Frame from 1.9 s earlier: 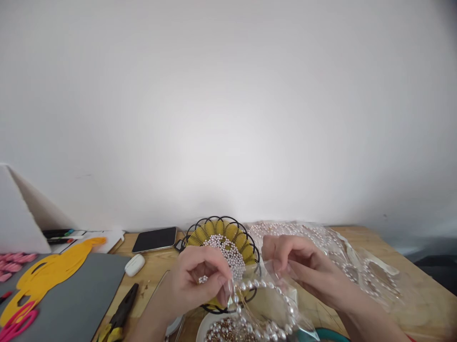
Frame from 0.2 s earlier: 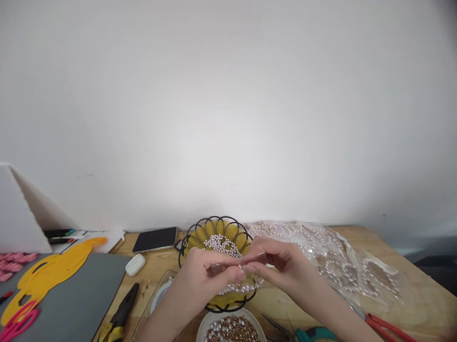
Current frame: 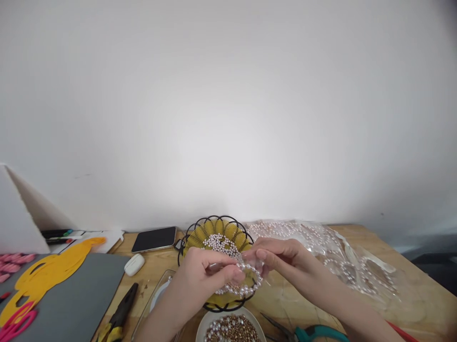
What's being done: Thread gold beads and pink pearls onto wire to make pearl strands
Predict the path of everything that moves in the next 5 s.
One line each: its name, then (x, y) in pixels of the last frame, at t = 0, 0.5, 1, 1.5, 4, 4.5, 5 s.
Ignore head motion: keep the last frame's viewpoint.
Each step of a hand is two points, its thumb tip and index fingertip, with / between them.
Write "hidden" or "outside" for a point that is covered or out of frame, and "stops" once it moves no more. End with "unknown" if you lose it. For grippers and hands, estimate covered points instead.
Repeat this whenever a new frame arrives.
pearl bracelet in clear plastic bag: (243, 277) (246, 278) (258, 282) (280, 250) hidden hidden hidden
white wire spool: (160, 294) (160, 294) (160, 294) (160, 294) (167, 309) (168, 307) (157, 307)
left hand: (242, 269)/(247, 286) (243, 271)/(247, 287) (245, 277)/(257, 293) (233, 256)/(242, 275) (164, 297)/(173, 282) (163, 300)/(166, 288) (163, 279)/(164, 269)
right hand: (249, 252)/(247, 274) (254, 253)/(248, 260) (264, 263)/(257, 283) (281, 229)/(286, 252) unknown

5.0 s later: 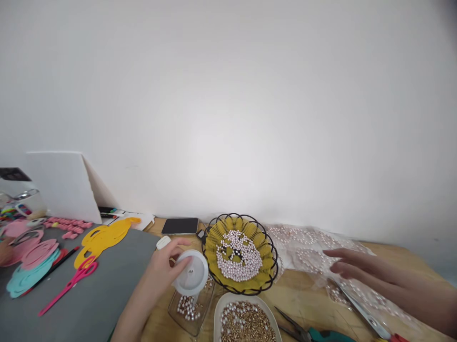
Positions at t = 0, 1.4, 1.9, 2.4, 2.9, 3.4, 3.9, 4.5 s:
white wire spool: (191, 273) (253, 296) (258, 290) (254, 292) (240, 272) (239, 267) (242, 259) (256, 268)
length of thin beading wire: hidden hidden hidden hidden (304, 235) (331, 229) hidden hidden
left hand: (191, 256)/(191, 249) (250, 276)/(242, 287) (250, 280)/(254, 278) (250, 272)/(261, 272) (237, 251)/(245, 246) (241, 249)/(250, 252) (241, 242)/(249, 242) (255, 251)/(266, 256)
right hand: (325, 263)/(315, 259) (259, 268)/(263, 282) (269, 263)/(272, 278) (287, 242)/(289, 261) (349, 220)/(348, 239) (388, 217)/(387, 232) (324, 216)/(304, 217) (261, 244)/(258, 243)

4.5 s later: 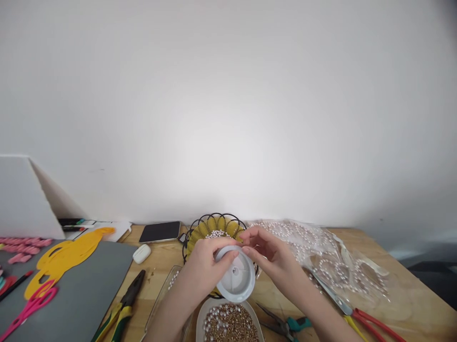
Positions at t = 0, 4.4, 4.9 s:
white wire spool: (235, 274) (199, 258) (165, 309)
left hand: (236, 253)/(246, 257) (209, 278)/(203, 239) (168, 323)/(163, 279)

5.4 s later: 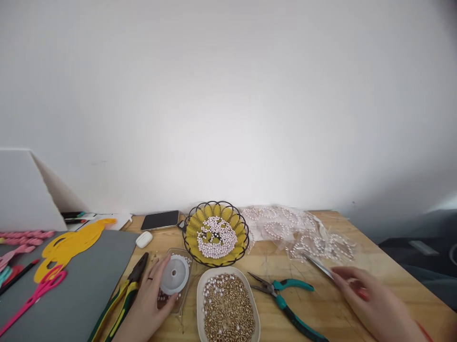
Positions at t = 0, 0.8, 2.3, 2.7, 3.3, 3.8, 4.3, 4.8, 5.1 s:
length of thin beading wire: hidden (238, 265) outside (194, 304) (192, 300) (193, 300) (193, 302) stops
left hand: (170, 286)/(171, 257) (187, 291)/(191, 286) outside (191, 303)/(190, 304) (189, 299)/(188, 306) (189, 299)/(188, 305) (189, 301)/(190, 309) stops

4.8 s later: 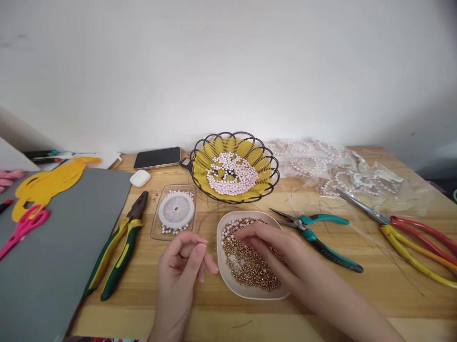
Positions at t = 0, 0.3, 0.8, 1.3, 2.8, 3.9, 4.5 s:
length of thin beading wire: (207, 241) (210, 242) (208, 244) (208, 247) (222, 252) (230, 258) (232, 259)
left hand: (202, 240)/(204, 246) (204, 240)/(205, 246) (201, 244)/(204, 250) (201, 246)/(205, 253) (218, 250)/(220, 260) (226, 256)/(225, 274) (227, 258)/(223, 277)
right hand: (252, 242)/(235, 245) (241, 246)/(237, 254) (241, 246)/(235, 254) (235, 248)/(230, 259) (247, 240)/(247, 244) (246, 244)/(243, 249) (247, 248)/(244, 250)

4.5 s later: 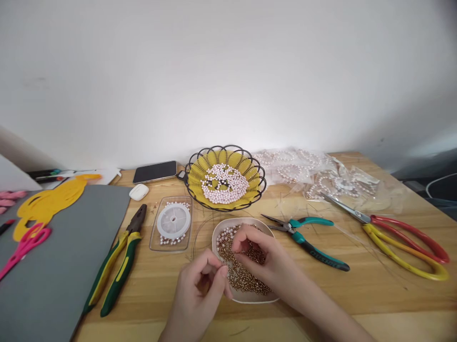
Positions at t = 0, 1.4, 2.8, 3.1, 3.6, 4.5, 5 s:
length of thin beading wire: (228, 265) (227, 269) (231, 255) (230, 255) (234, 261) (238, 272) (239, 272)
small gold bead: (233, 254) (234, 254) (241, 248) (242, 240) (239, 244) (240, 264) (239, 265)
left hand: (223, 264)/(220, 284) (223, 277)/(212, 297) (224, 254)/(217, 280) (222, 256)/(216, 280) (227, 264)/(219, 285) (231, 283)/(219, 299) (231, 282)/(220, 300)
right hand: (241, 253)/(238, 256) (238, 253)/(235, 254) (239, 249)/(244, 247) (245, 238)/(240, 244) (238, 243)/(237, 237) (237, 256)/(240, 244) (237, 260)/(241, 245)

